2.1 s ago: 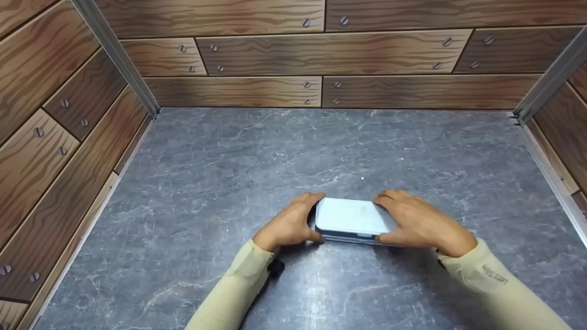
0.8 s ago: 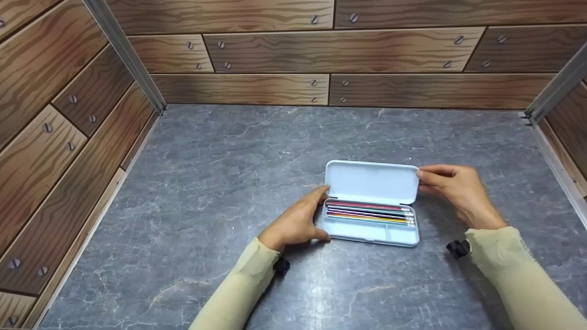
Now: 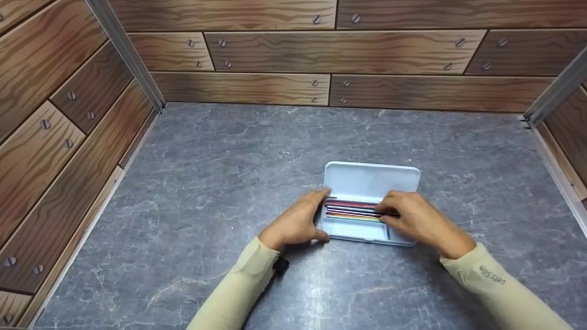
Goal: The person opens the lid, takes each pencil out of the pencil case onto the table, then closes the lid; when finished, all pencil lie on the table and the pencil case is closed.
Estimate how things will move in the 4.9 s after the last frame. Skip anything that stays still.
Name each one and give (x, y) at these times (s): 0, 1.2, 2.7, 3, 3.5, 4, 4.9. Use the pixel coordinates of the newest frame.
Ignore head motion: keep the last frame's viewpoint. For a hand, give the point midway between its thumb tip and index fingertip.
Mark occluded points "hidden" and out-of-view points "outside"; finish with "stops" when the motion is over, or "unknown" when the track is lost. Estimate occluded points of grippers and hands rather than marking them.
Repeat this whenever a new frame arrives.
black striped pencil: hidden (370, 211) (438, 213) (427, 230) (427, 229) (431, 239) (431, 239)
right hand: (382, 218) (384, 219) (441, 222) (434, 235) (432, 236) (429, 219) (389, 216)

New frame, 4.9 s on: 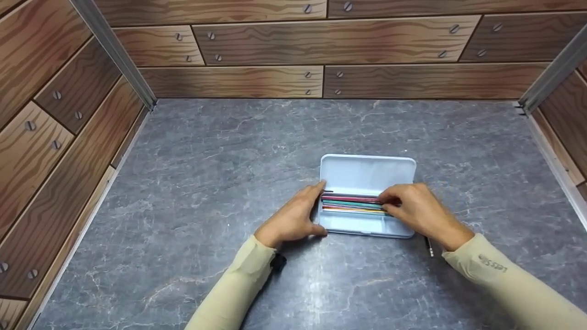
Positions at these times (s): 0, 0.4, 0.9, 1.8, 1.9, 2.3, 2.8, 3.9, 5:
green striped pencil: hidden hidden hidden (360, 202) (360, 202) (378, 189) (437, 179) (432, 214) (438, 225)
right hand: (386, 207) (384, 209) (385, 209) (387, 209) (388, 208) (404, 206) (446, 200) (438, 229) (400, 200)

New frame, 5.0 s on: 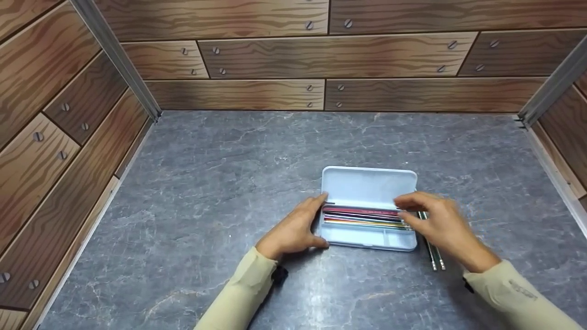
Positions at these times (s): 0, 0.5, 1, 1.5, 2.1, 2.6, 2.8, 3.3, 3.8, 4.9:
dark blue striped pencil: hidden hidden hidden (362, 217) (364, 213) (383, 203) (402, 199) (446, 204) (445, 225) (435, 226)
right hand: (402, 212) (386, 221) (385, 222) (385, 224) (389, 223) (406, 219) (422, 217) (455, 223) (454, 238) (439, 230)

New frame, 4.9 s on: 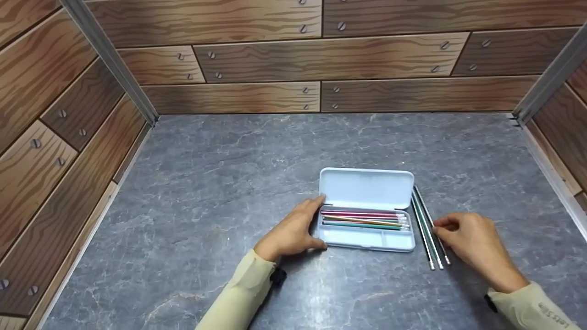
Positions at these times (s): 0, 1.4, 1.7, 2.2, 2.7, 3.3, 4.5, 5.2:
dark blue striped pencil: (432, 225) (418, 193) stops
yellow striped pencil: (363, 220) (361, 220) (362, 220) (364, 213) (407, 199) (444, 213) (436, 224) (423, 195)
right hand: (436, 229) (383, 226) (385, 227) (389, 222) (430, 215) (452, 225) (443, 224) (394, 219)

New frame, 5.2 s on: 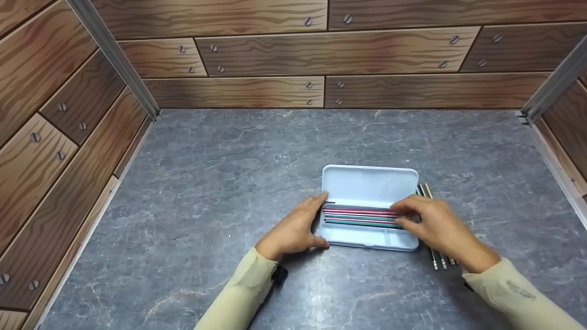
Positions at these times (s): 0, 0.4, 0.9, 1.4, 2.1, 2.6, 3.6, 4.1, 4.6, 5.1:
green striped pencil: hidden hidden (363, 218) (363, 211) (385, 200) (444, 195) (448, 223) (448, 223) (439, 205) (439, 205)
right hand: (398, 218) (387, 221) (387, 222) (389, 224) (409, 219) (457, 213) (456, 235) (455, 235) (427, 212) (389, 219)

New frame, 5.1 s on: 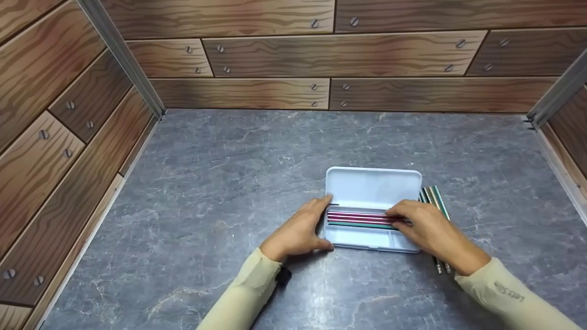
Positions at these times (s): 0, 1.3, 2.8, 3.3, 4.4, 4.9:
red striped pencil: (366, 220) (366, 220) (456, 198) (466, 219) (457, 225) (445, 195)
right hand: (392, 222) (391, 225) (472, 220) (478, 234) (462, 231) (409, 221)

